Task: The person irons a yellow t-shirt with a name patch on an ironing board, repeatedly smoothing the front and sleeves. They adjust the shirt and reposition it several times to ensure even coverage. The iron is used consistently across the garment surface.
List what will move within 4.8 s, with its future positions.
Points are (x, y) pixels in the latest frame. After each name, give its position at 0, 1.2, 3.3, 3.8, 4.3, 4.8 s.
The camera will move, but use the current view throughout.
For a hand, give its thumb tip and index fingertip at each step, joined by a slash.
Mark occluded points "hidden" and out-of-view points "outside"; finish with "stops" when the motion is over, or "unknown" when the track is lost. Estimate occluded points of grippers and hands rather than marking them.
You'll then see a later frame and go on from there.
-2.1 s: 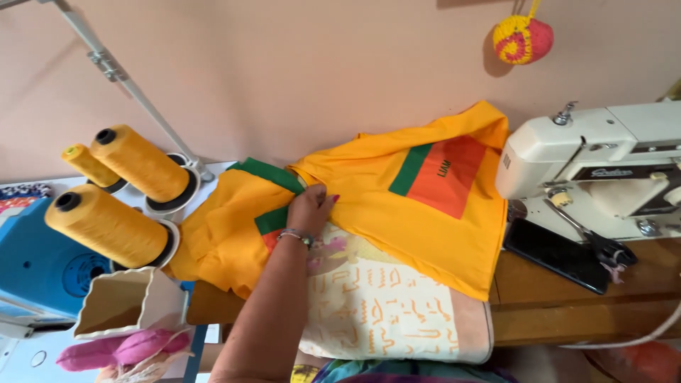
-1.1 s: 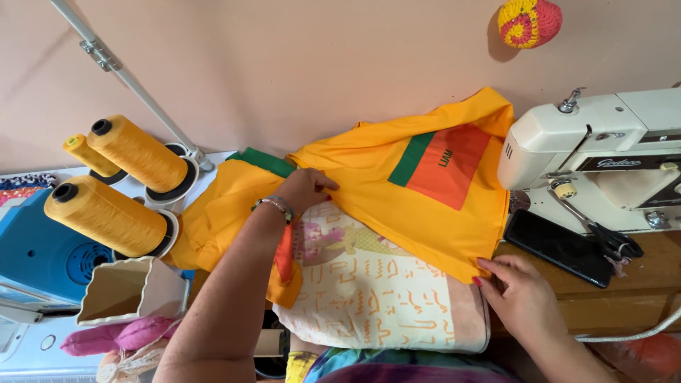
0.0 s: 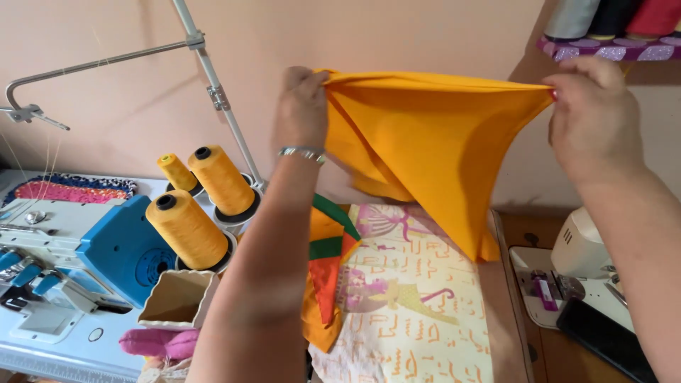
yellow shirt with LIAM patch: (420, 144) (362, 228) (367, 245) (359, 246) stops
white and lilac iron: hidden hidden hidden (459, 320) (432, 316) (433, 317)
left hand: (317, 85)/(330, 78) (320, 270)/(326, 255) (324, 292)/(305, 287) (327, 292)/(301, 282) (324, 298)/(305, 295) (324, 299)/(307, 288)
right hand: (564, 102)/(547, 82) (494, 284)/(487, 273) unknown

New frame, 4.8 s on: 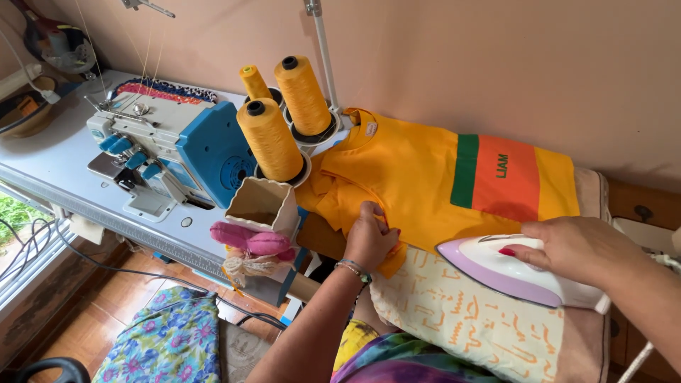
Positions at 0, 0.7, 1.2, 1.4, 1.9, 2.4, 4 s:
yellow shirt with LIAM patch: (438, 186) (443, 180) (440, 179) (441, 181) (431, 193) (434, 191) (467, 278)
white and lilac iron: (518, 269) (486, 259) (495, 260) (522, 248) outside outside hidden
left hand: (396, 231)/(380, 217) (392, 230)/(379, 223) (393, 229)/(380, 222) (394, 230)/(380, 222) (394, 230)/(380, 221) (394, 233)/(382, 222) (412, 318)/(388, 316)
right hand: (509, 252)/(531, 249) (468, 241)/(492, 239) (484, 245)/(510, 240) (541, 249)/(570, 242) outside outside unknown

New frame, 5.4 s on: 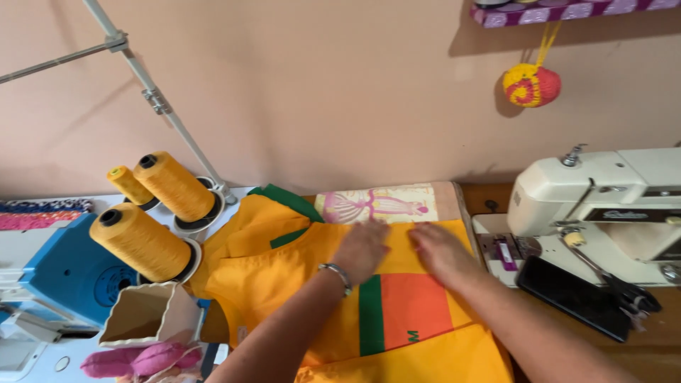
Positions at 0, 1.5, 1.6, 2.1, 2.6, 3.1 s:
yellow shirt with LIAM patch: (356, 314) (356, 308) (355, 306) (358, 302) (355, 292) (356, 296)
white and lilac iron: hidden hidden hidden (415, 233) (367, 224) (361, 225)
left hand: (382, 245)/(381, 227) (314, 232)/(311, 226) (314, 231)/(310, 226) (310, 232)/(309, 229) (303, 231)/(305, 225) (305, 232)/(306, 224)

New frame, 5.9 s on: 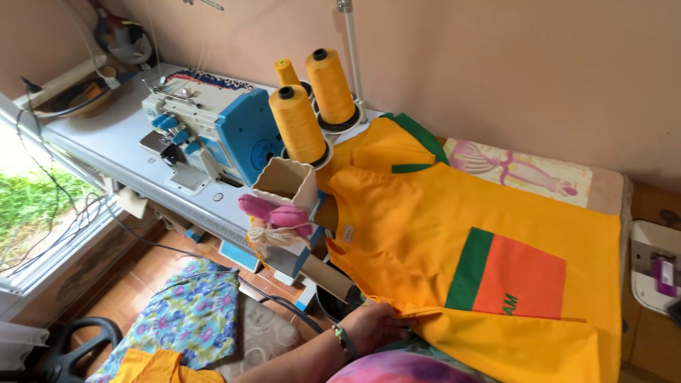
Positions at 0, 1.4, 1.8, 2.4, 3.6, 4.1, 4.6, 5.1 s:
yellow shirt with LIAM patch: (452, 255) (299, 339) (198, 323) outside stops
yellow shirt with BENICIO patch: (378, 149) (378, 149) (378, 149) (378, 149) (384, 182) (378, 176) (403, 193) (409, 204)
left hand: (397, 313)/(409, 315) (182, 326)/(189, 308) (88, 301)/(93, 285) outside (371, 184)/(362, 173) (432, 167)/(444, 154) (338, 158)/(345, 151) (131, 250)/(90, 239)

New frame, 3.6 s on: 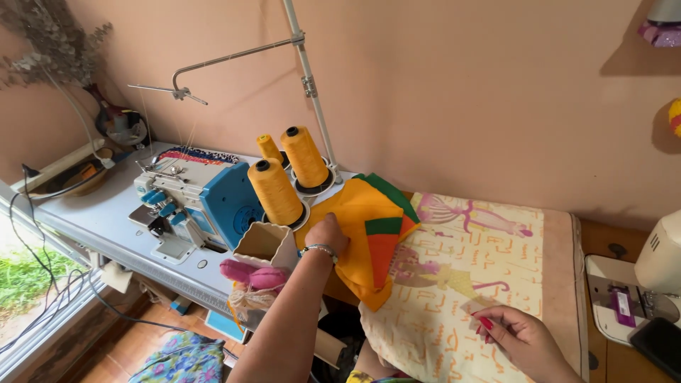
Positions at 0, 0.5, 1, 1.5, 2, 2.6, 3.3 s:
yellow shirt with BENICIO patch: (360, 234) (349, 230) (376, 244) (381, 254) (389, 248) (413, 293) (438, 274)
left hand: (343, 237)/(336, 227) (389, 219)/(399, 207) (307, 216)/(313, 209) (117, 308)/(83, 298) (426, 355)/(383, 256) (339, 191)/(356, 186) (362, 238)/(354, 245)
right hand: (489, 324)/(476, 315) (432, 296)/(436, 272) (431, 268)/(437, 261) (450, 276)/(454, 247) (459, 259)/(454, 241) (529, 312)/(530, 315) (512, 242)/(529, 243)

